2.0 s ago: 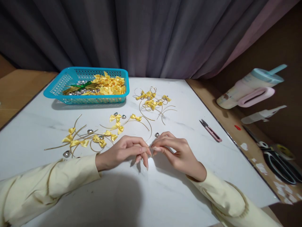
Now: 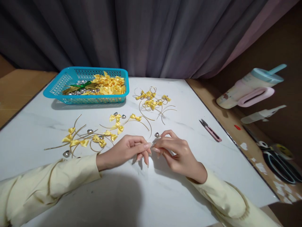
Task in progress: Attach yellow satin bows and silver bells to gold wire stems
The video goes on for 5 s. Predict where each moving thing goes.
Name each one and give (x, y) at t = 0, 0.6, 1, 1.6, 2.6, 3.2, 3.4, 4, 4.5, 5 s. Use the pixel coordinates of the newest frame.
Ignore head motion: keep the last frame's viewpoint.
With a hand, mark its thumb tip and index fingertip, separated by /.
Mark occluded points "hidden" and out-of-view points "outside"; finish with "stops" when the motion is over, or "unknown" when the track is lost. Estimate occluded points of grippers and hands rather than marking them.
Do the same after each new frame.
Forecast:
sewing needle with fine thread: (152, 146) (151, 149) (151, 149) hidden hidden hidden hidden (159, 148) hidden hidden
left hand: (151, 144)/(148, 156) (149, 146)/(150, 157) (150, 141)/(149, 151) (115, 144)/(116, 149) (59, 170)/(54, 186) (87, 224)/(104, 180) (86, 221)/(103, 179) (169, 155)/(160, 173) unknown
right hand: (159, 146)/(156, 157) (163, 152)/(155, 158) (162, 150)/(155, 158) (163, 153)/(162, 162) (159, 162)/(153, 171) (164, 163)/(156, 171) (166, 165)/(157, 170) (168, 142)/(157, 144) unknown

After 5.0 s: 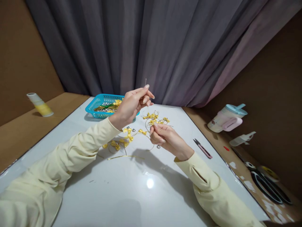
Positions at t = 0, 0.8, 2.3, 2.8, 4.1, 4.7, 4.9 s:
sewing needle with fine thread: (146, 83) (146, 74) (137, 76) (138, 74) (135, 77) (143, 79) (145, 80)
left hand: (150, 85)/(153, 97) (151, 74)/(151, 86) (139, 78)/(142, 85) (143, 75)/(144, 86) (139, 76)/(141, 85) (147, 80)/(150, 93) (151, 81)/(152, 96)
right hand: (153, 124)/(152, 133) (151, 147)/(149, 155) (140, 132)/(135, 138) (138, 133)/(133, 139) (138, 134)/(134, 144) (146, 123)/(145, 106) (134, 107)/(134, 99)

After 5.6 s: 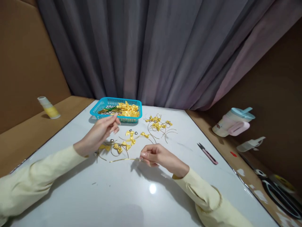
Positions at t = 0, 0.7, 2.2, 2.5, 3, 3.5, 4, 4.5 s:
sewing needle with fine thread: (117, 113) (141, 155) (155, 144) (154, 150) (154, 145) (153, 144) stops
left hand: (120, 114)/(119, 124) (143, 156)/(142, 160) (155, 145)/(158, 150) (155, 151)/(155, 158) (156, 143)/(155, 151) (155, 142)/(152, 148) (153, 142)/(149, 150) (155, 143)/(147, 149)
right hand: (140, 154)/(142, 161) (141, 162)/(133, 166) (160, 147)/(158, 153) (158, 150)/(157, 156) (155, 147)/(151, 150) (157, 146)/(154, 150) (156, 147)/(150, 146) (156, 149)/(150, 145)

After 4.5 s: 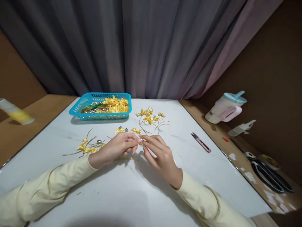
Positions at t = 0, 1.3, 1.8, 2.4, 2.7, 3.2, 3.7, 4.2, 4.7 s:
left hand: (144, 141)/(135, 149) (139, 148)/(143, 141) (139, 148)/(141, 147) (139, 145)/(140, 147) (139, 145)/(140, 147) (140, 145)/(140, 147) (141, 143)/(141, 148) (141, 144)/(137, 151) (139, 146)/(133, 154)
right hand: (145, 147)/(138, 144) (144, 146)/(138, 143) (145, 145)/(138, 144) (144, 145)/(138, 147) (144, 145)/(137, 148) (143, 147)/(139, 150) (145, 148)/(141, 150) (146, 145)/(142, 143) (143, 146)/(140, 147)

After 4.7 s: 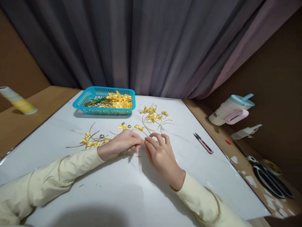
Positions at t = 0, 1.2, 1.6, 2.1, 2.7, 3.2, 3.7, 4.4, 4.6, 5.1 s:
sewing needle with fine thread: (143, 142) (143, 144) (143, 143) (142, 143) (143, 142) (141, 138) (138, 137) (146, 145) (145, 146) (144, 144)
left hand: (143, 143)/(137, 151) (143, 144)/(136, 151) (144, 142)/(141, 149) (143, 142)/(137, 150) (144, 140)/(137, 145) (144, 138)/(143, 141) (139, 138)/(143, 133) (149, 145)/(141, 152) (147, 145)/(139, 153) (145, 141)/(140, 151)
right hand: (147, 144)/(143, 144) (147, 143)/(144, 146) (152, 141)/(148, 138) (149, 142)/(145, 142) (147, 142)/(146, 144) (152, 139)/(148, 138) (156, 137)/(151, 138) (152, 141)/(148, 140) stops

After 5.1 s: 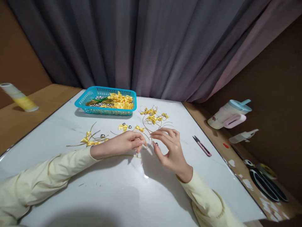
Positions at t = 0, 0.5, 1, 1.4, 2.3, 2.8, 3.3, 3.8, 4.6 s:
pink thread snips: (202, 146) (202, 146) (202, 146) (202, 146) (202, 146) (202, 146) (203, 145) (208, 147) (179, 166)
sewing needle with fine thread: (145, 144) (145, 145) (145, 146) (145, 146) (146, 146) (146, 145) (149, 145) (157, 146) (166, 156)
left hand: (147, 141)/(141, 151) (145, 145)/(139, 156) (141, 147)/(138, 155) (145, 147)/(138, 155) (145, 146)/(145, 152) (147, 145)/(144, 152) (151, 146)/(149, 151) (161, 146)/(157, 153) (167, 156)/(164, 166)
right hand: (155, 143)/(151, 140) (151, 148)/(145, 145) (155, 148)/(147, 147) (154, 149)/(149, 147) (152, 148)/(146, 147) (151, 148)/(147, 148) (203, 146)/(204, 149) (204, 145)/(201, 150) (172, 161)/(162, 169)

